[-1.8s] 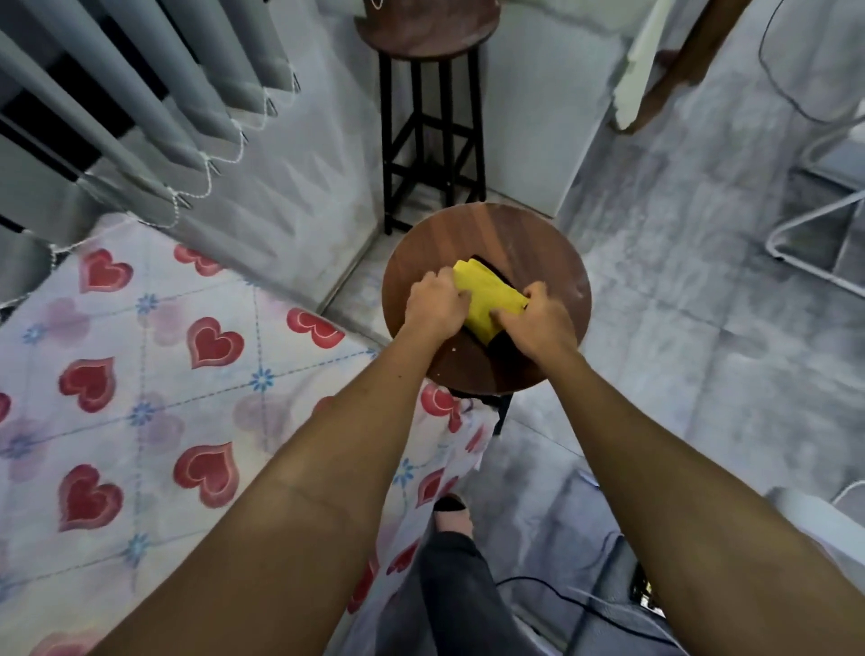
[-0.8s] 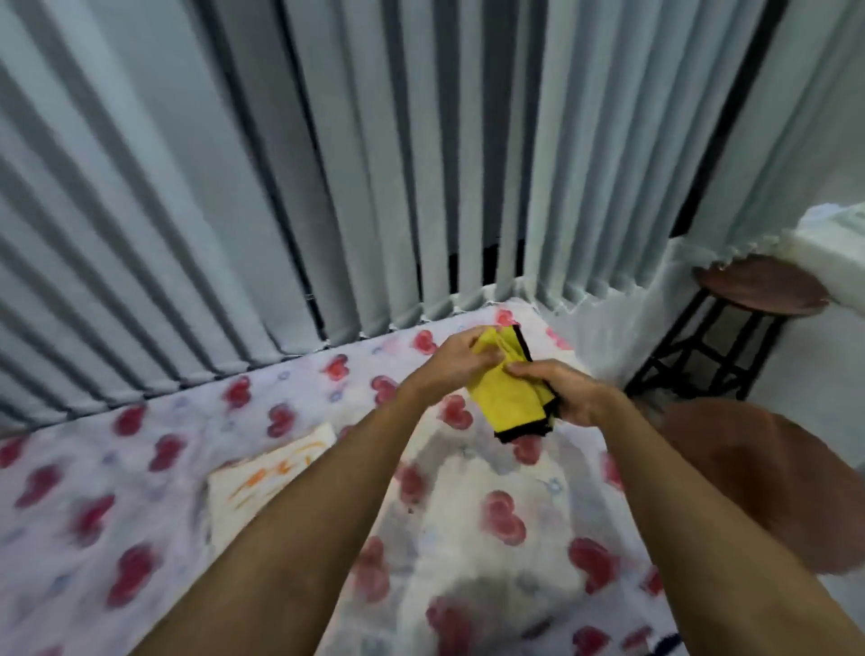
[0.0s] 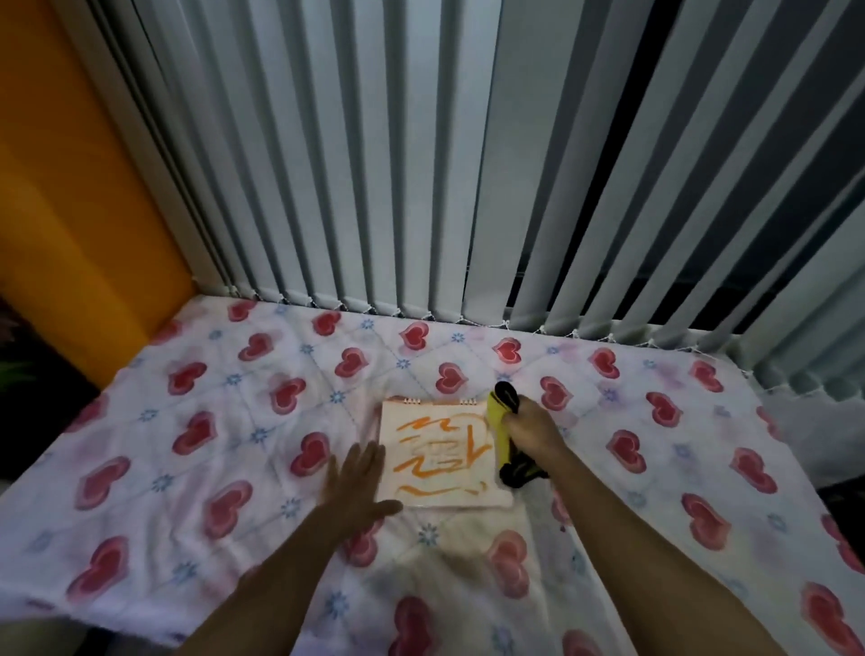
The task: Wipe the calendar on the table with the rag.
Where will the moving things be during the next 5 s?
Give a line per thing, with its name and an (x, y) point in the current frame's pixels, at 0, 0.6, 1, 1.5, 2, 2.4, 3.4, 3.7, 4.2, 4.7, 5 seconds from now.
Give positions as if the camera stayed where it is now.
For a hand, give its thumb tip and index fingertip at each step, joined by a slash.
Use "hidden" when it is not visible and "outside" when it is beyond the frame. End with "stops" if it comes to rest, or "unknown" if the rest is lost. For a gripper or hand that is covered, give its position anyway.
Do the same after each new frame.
yellow rag with black trim: (508, 433) (471, 434) (442, 460) (441, 449) (408, 423) (432, 456) (457, 467) (426, 486) (471, 486) (473, 487) (413, 487)
left hand: (412, 500)/(376, 441) (393, 504)/(380, 432) (394, 507)/(376, 438) (396, 501)/(373, 434) (393, 495)/(368, 437) (395, 503)/(371, 438) (392, 510)/(374, 441) (393, 508)/(375, 441) (392, 510)/(375, 442) (381, 502)/(375, 443) (379, 505)/(364, 441)
right hand: (510, 422)/(504, 420) (456, 440)/(482, 409) (442, 479)/(444, 435) (456, 461)/(433, 430) (408, 437)/(398, 405) (444, 469)/(409, 443) (484, 474)/(435, 461) (441, 500)/(405, 481) (486, 502)/(442, 490) (491, 501)/(447, 489) (429, 499)/(390, 494)

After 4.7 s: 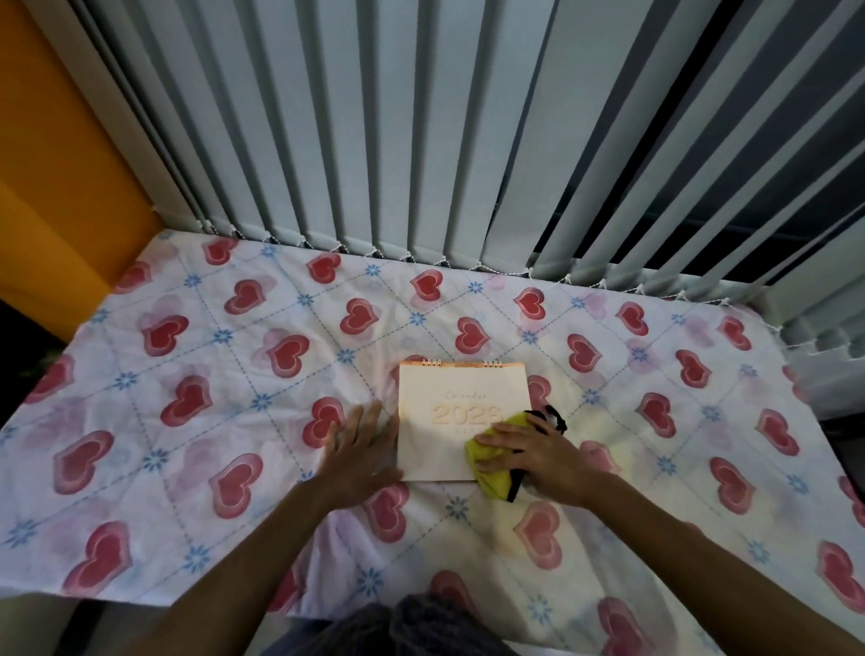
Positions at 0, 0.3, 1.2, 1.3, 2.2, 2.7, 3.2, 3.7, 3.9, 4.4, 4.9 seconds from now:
yellow rag with black trim: (504, 457) (442, 459) (425, 403) (420, 385) (446, 414) (450, 429) (438, 440) (469, 442) (470, 467) (510, 460) (510, 399)
left hand: (405, 472)/(394, 409) (404, 476)/(382, 407) (403, 477)/(378, 402) (406, 478)/(382, 402) (402, 476)/(400, 410) (398, 492)/(398, 413) (393, 475)/(406, 400) (399, 468)/(407, 399) (411, 448)/(410, 396) (463, 449)/(439, 431) (462, 450)/(437, 435)
right hand: (522, 469)/(477, 459) (458, 469)/(416, 466) (450, 411)/(399, 396) (439, 401)/(397, 375) (457, 424)/(418, 408) (456, 444)/(420, 429) (440, 465)/(406, 440) (463, 470)/(438, 441) (483, 484)/(442, 464) (513, 481)/(496, 433) (518, 417)/(504, 384)

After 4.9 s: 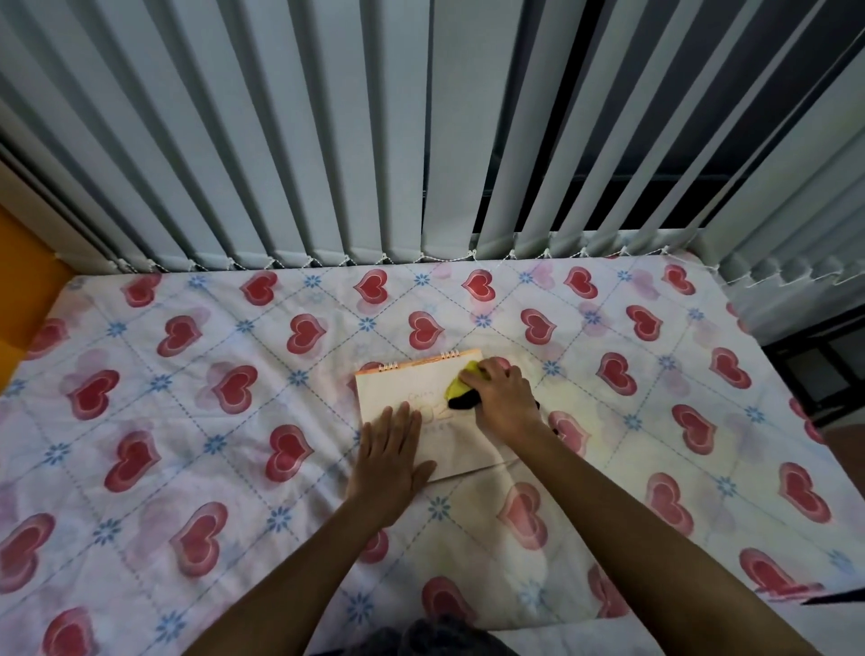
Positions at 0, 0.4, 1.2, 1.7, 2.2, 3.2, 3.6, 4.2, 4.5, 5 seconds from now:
yellow rag with black trim: (472, 387) (481, 425) (443, 376) (461, 381) (368, 395) (470, 381) (438, 433) (407, 477) (479, 469) (470, 475)
left hand: (430, 450)/(406, 438) (436, 459)/(415, 413) (395, 473)/(367, 451) (394, 473)/(338, 432) (395, 476)/(336, 434) (400, 479)/(364, 415) (384, 480)/(363, 402) (357, 445)/(367, 408) (374, 441)/(367, 401) (373, 441)/(366, 398)
right hand: (483, 403)/(464, 373) (492, 437)/(476, 406) (452, 389)/(445, 359) (479, 397)/(453, 364) (392, 406)/(348, 386) (486, 384)/(454, 370) (455, 426)/(413, 429) (427, 475)/(379, 476) (508, 477)/(457, 472) (491, 476)/(443, 472)

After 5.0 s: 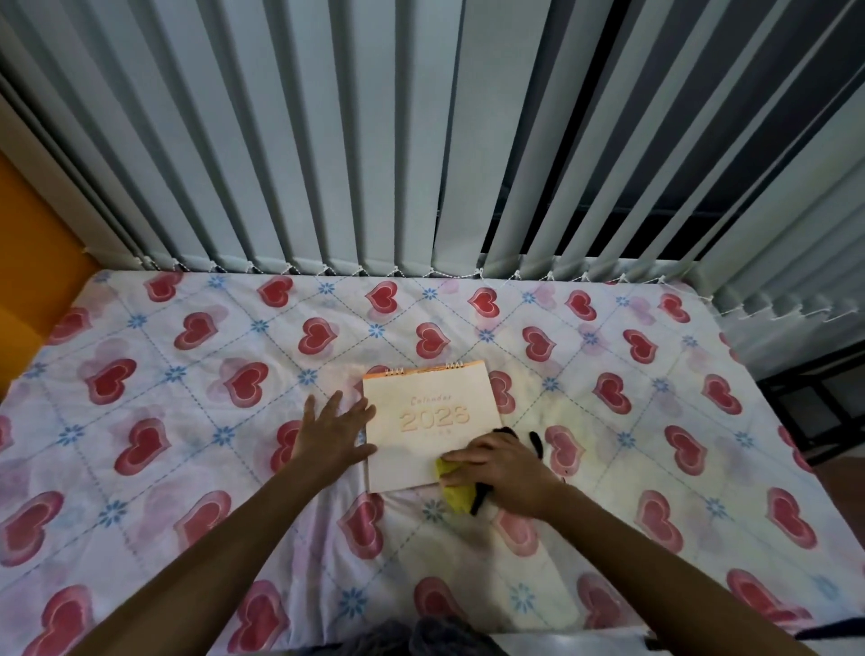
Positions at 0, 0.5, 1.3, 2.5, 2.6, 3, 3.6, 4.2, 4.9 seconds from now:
yellow rag with black trim: (468, 480) (502, 454) (507, 450) (394, 395) (378, 394) (398, 448) (442, 415) (490, 454) (508, 476)
left hand: (376, 442)/(371, 401) (451, 460)/(440, 407) (450, 458)/(438, 409) (385, 476)/(330, 417) (384, 474)/(329, 417) (385, 477)/(325, 417) (387, 483)/(349, 409) (380, 498)/(365, 415) (412, 452)/(387, 400)
right hand: (488, 482)/(442, 475) (523, 460)/(483, 441) (526, 457)/(492, 437) (410, 396)/(379, 384) (398, 398)/(365, 381) (412, 435)/(375, 439) (463, 415)/(424, 409) (504, 469)/(475, 452) (531, 488)/(493, 475)

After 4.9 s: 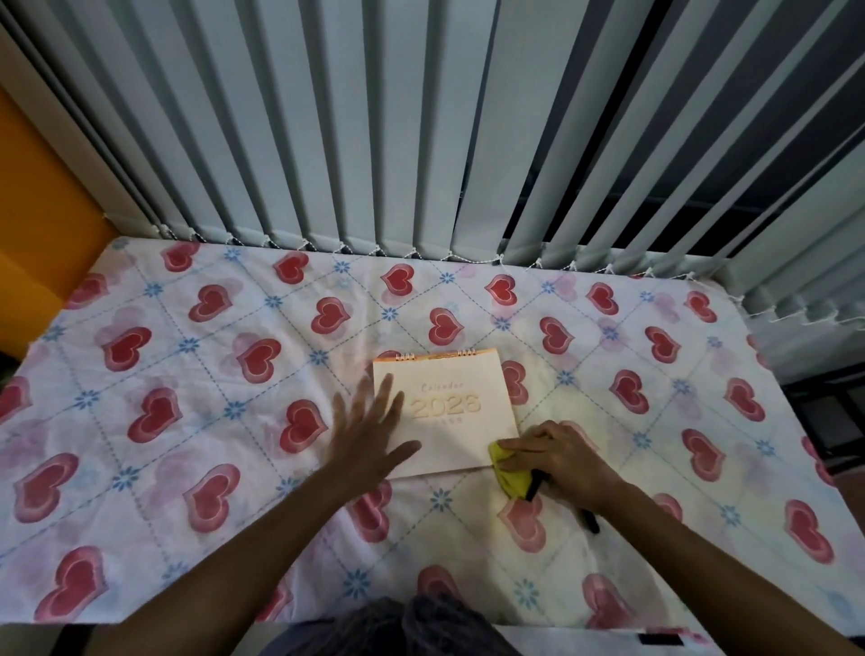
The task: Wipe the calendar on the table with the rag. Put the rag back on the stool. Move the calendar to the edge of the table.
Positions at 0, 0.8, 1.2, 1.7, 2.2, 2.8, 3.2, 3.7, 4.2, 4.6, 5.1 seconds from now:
yellow rag with black trim: (518, 469) (503, 367) (533, 461) (531, 433) (537, 441) (659, 469) (762, 495) (738, 498) stops
left hand: (422, 438)/(399, 385) (458, 436)/(434, 393) (464, 432)/(435, 394) (491, 400)/(492, 422) (516, 398)/(538, 420) (631, 409)/(620, 423) (738, 471)/(701, 439) (716, 510)/(709, 460) (566, 429)/(547, 388) (405, 403)/(381, 381) (389, 390)/(373, 391)
right hand: (540, 482)/(503, 467) (517, 382)/(490, 360) (549, 471)/(517, 450) (533, 432)/(534, 405) (586, 406)/(583, 392) (701, 450)/(674, 458) (789, 488)/(797, 490) (734, 515)/(752, 477) (646, 438)/(652, 400) (504, 393)/(512, 379) (509, 387)/(509, 394)

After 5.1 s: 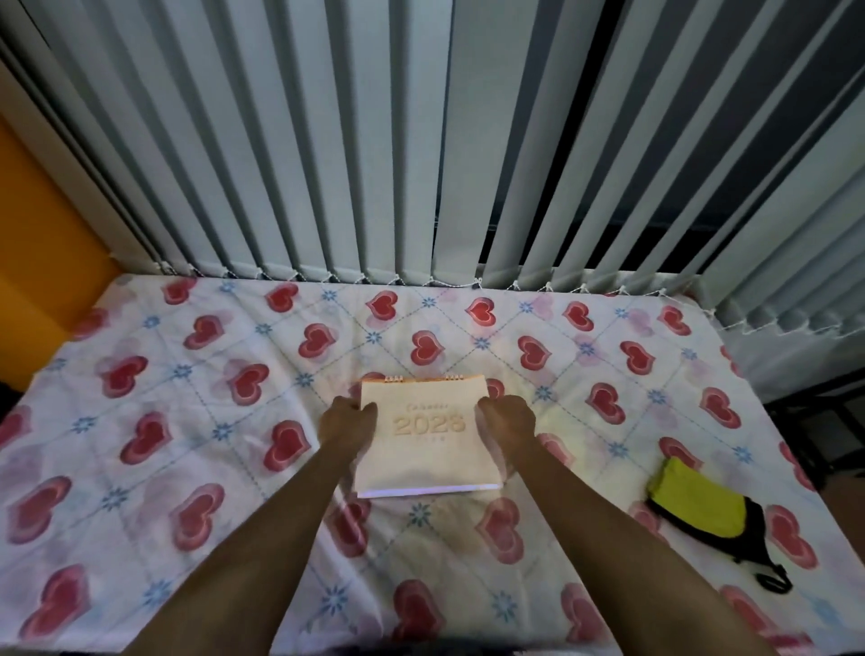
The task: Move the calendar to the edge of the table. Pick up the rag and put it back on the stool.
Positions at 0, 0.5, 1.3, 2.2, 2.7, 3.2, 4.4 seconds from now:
white 2026 desk calendar: (428, 434) (458, 363) (466, 378) (465, 326) (457, 276) (460, 290) (472, 294)
left hand: (369, 407)/(356, 409) (390, 318)/(393, 336) (384, 353)/(386, 349) (432, 322)/(404, 265) (431, 274)/(405, 224) (434, 288)/(409, 235) (686, 479)/(681, 453)
right hand: (485, 401)/(487, 409) (533, 324)/(521, 336) (536, 367)/(544, 356) (500, 302)/(539, 263) (488, 257)/(520, 224) (491, 268)/(523, 236) (719, 495)/(727, 485)

